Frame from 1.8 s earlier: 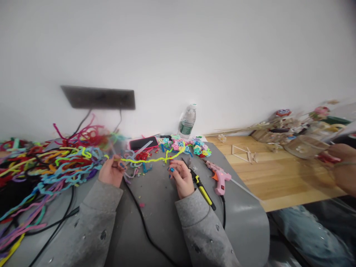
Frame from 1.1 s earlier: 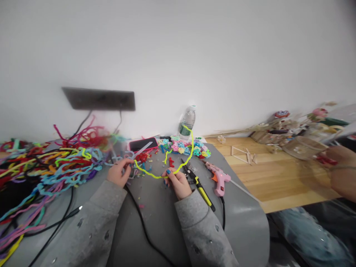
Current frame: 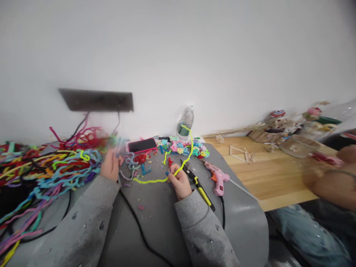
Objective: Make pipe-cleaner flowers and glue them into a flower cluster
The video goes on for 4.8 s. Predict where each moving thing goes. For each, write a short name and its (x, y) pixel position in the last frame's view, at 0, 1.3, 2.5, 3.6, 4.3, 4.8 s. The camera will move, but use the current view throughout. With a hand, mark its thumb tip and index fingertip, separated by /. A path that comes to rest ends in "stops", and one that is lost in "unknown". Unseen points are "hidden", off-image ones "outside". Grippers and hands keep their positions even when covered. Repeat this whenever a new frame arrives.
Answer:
long neon yellow pipe cleaner: (177, 171) (142, 152) (158, 151) (160, 144) (167, 143) (172, 144)
pair of translucent glue sticks: (118, 148) hidden (153, 183) (132, 154) (142, 148) (142, 148)
left hand: (117, 156)/(121, 151) (141, 171)/(143, 176) (144, 185)/(137, 193) (125, 162)/(125, 158) (151, 171)/(147, 173) (137, 156)/(135, 159)
right hand: (167, 172)/(171, 173) (137, 148)/(140, 152) (154, 156)/(152, 156) (153, 147)/(151, 150) stops

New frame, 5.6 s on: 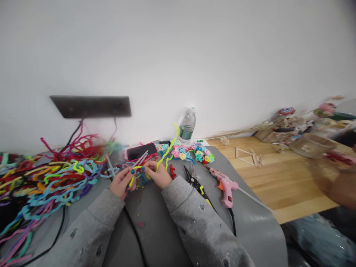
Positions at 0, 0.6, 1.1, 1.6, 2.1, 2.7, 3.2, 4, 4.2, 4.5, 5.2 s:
long neon yellow pipe cleaner: (160, 162) (172, 157) (174, 161) (178, 158) (178, 159) (177, 159) (173, 161) (170, 163) (171, 165) (171, 165) (162, 154)
pair of translucent glue sticks: (139, 161) (139, 161) (139, 161) (136, 164) (129, 157) (122, 157) hidden hidden hidden hidden (144, 177)
left hand: (134, 170)/(135, 175) (135, 170)/(136, 170) (134, 175)/(137, 173) (127, 174)/(132, 167) (123, 169)/(126, 159) (125, 165)/(126, 173) unknown
right hand: (142, 168)/(143, 171) (152, 158)/(150, 158) (149, 163)/(146, 162) (151, 159)/(148, 162) (153, 158)/(149, 162) (152, 158)/(150, 168) (146, 164)/(145, 174) (147, 162)/(146, 169) (146, 163)/(146, 168) (146, 164)/(144, 165) (160, 155)/(158, 154)

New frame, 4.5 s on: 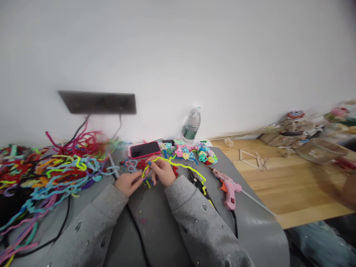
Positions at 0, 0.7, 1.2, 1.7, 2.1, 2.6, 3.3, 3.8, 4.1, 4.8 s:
long neon yellow pipe cleaner: (175, 164) (166, 153) (168, 167) (167, 170) (170, 170) (173, 171) (158, 169) (169, 172) (166, 167) (158, 168)
pair of translucent glue sticks: hidden (148, 175) (152, 171) (131, 155) (142, 157) (147, 181) (130, 151) (143, 168) (149, 187) (149, 191)
left hand: (143, 179)/(144, 179) (137, 184)/(136, 187) (139, 181)/(139, 186) (126, 165)/(128, 165) (132, 170)/(134, 161) (139, 185)/(141, 189) (124, 163)/(128, 161) (136, 174)/(137, 172) (141, 189)/(140, 191) (141, 194)/(141, 197)
right hand: (150, 162)/(148, 163) (164, 154)/(162, 152) (147, 164)/(144, 165) (144, 168)/(143, 177) (142, 172)/(137, 182) (148, 163)/(142, 169) (145, 169)/(142, 172) (145, 173)/(146, 174) (149, 166)/(147, 167) (149, 168)/(145, 169)

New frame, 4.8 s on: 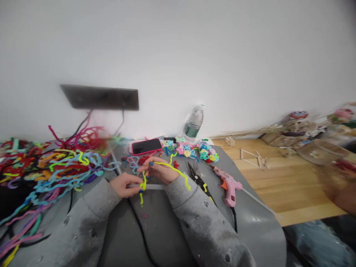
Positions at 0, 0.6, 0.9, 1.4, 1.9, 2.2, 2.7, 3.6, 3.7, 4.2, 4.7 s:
long neon yellow pipe cleaner: (160, 164) (156, 158) (159, 155) (153, 160) (168, 160) (158, 157) (151, 165) (150, 167) (148, 171) (149, 165) (149, 169)
pair of translucent glue sticks: (151, 187) (149, 156) (148, 152) (142, 152) (150, 169) (155, 180) (148, 155) (151, 186) (151, 184) (148, 157) (152, 175)
left hand: (143, 190)/(142, 192) (136, 166)/(138, 161) (138, 164)/(138, 160) (135, 163)/(135, 159) (143, 176)/(146, 172) (144, 183)/(147, 180) (134, 169)/(138, 165) (139, 188)/(143, 185) (136, 187)/(142, 184) (137, 167)/(138, 161) (140, 180)/(144, 175)
right hand: (151, 164)/(147, 165) (152, 161)/(145, 162) (157, 156)/(149, 156) (152, 161)/(144, 166) (151, 160)/(149, 163) (153, 159)/(152, 161) (150, 164)/(152, 165) (148, 168)/(148, 169) (149, 169)/(149, 169) (147, 166)/(150, 167) (150, 162)/(152, 163)

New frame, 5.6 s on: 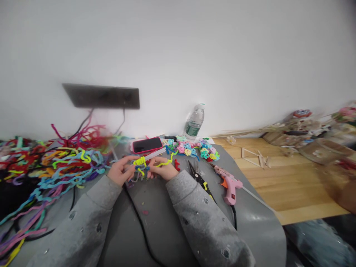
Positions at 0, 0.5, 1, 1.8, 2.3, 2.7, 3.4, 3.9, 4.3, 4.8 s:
pair of translucent glue sticks: (151, 156) (152, 156) (150, 155) (155, 159) (155, 157) (155, 158) (153, 154) (157, 159) (158, 156) (159, 156)
left hand: (138, 166)/(139, 159) (139, 166)/(139, 161) (140, 166)/(140, 164) (143, 170)/(140, 177) (142, 169)/(143, 175) (143, 171)/(144, 175) (140, 167)/(141, 173) (143, 170)/(139, 178) (142, 169)/(142, 174) (143, 170)/(143, 175)
right hand: (147, 167)/(151, 169) (147, 167)/(150, 169) (148, 165)/(152, 166) (146, 167)/(148, 165) (148, 164)/(148, 161) (146, 167)/(147, 165) (150, 162)/(146, 162) (145, 175)/(144, 168) (146, 169)/(146, 163) (145, 170)/(146, 166)

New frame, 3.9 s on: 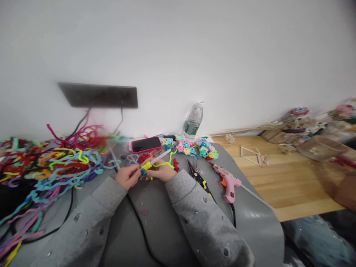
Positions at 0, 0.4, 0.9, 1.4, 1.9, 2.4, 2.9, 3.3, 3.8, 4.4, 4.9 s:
long neon yellow pipe cleaner: (147, 165) (149, 161) (150, 161) (147, 159) (148, 164) (148, 162) (151, 155) (157, 157) (158, 163) (155, 162) (151, 175)
pair of translucent glue sticks: (156, 159) (157, 155) (158, 156) (154, 152) (155, 158) (156, 158) (148, 153) (150, 160) (153, 171) (144, 173) (140, 201)
left hand: (142, 170)/(138, 178) (140, 169)/(141, 174) (142, 170)/(142, 175) (139, 166)/(141, 170) (143, 172)/(146, 172) (139, 170)/(143, 165) (135, 165)/(137, 161) (135, 169)/(138, 164) (136, 174)/(139, 173) (129, 176)/(130, 182) (121, 193)/(120, 203)
right hand: (143, 175)/(143, 168) (145, 169)/(145, 163) (144, 170)/(145, 166) (155, 154)/(152, 160) (159, 150)/(154, 154) (167, 147)/(163, 150) (173, 146)/(166, 144) (182, 145)/(176, 146) (187, 145)/(182, 148) stops

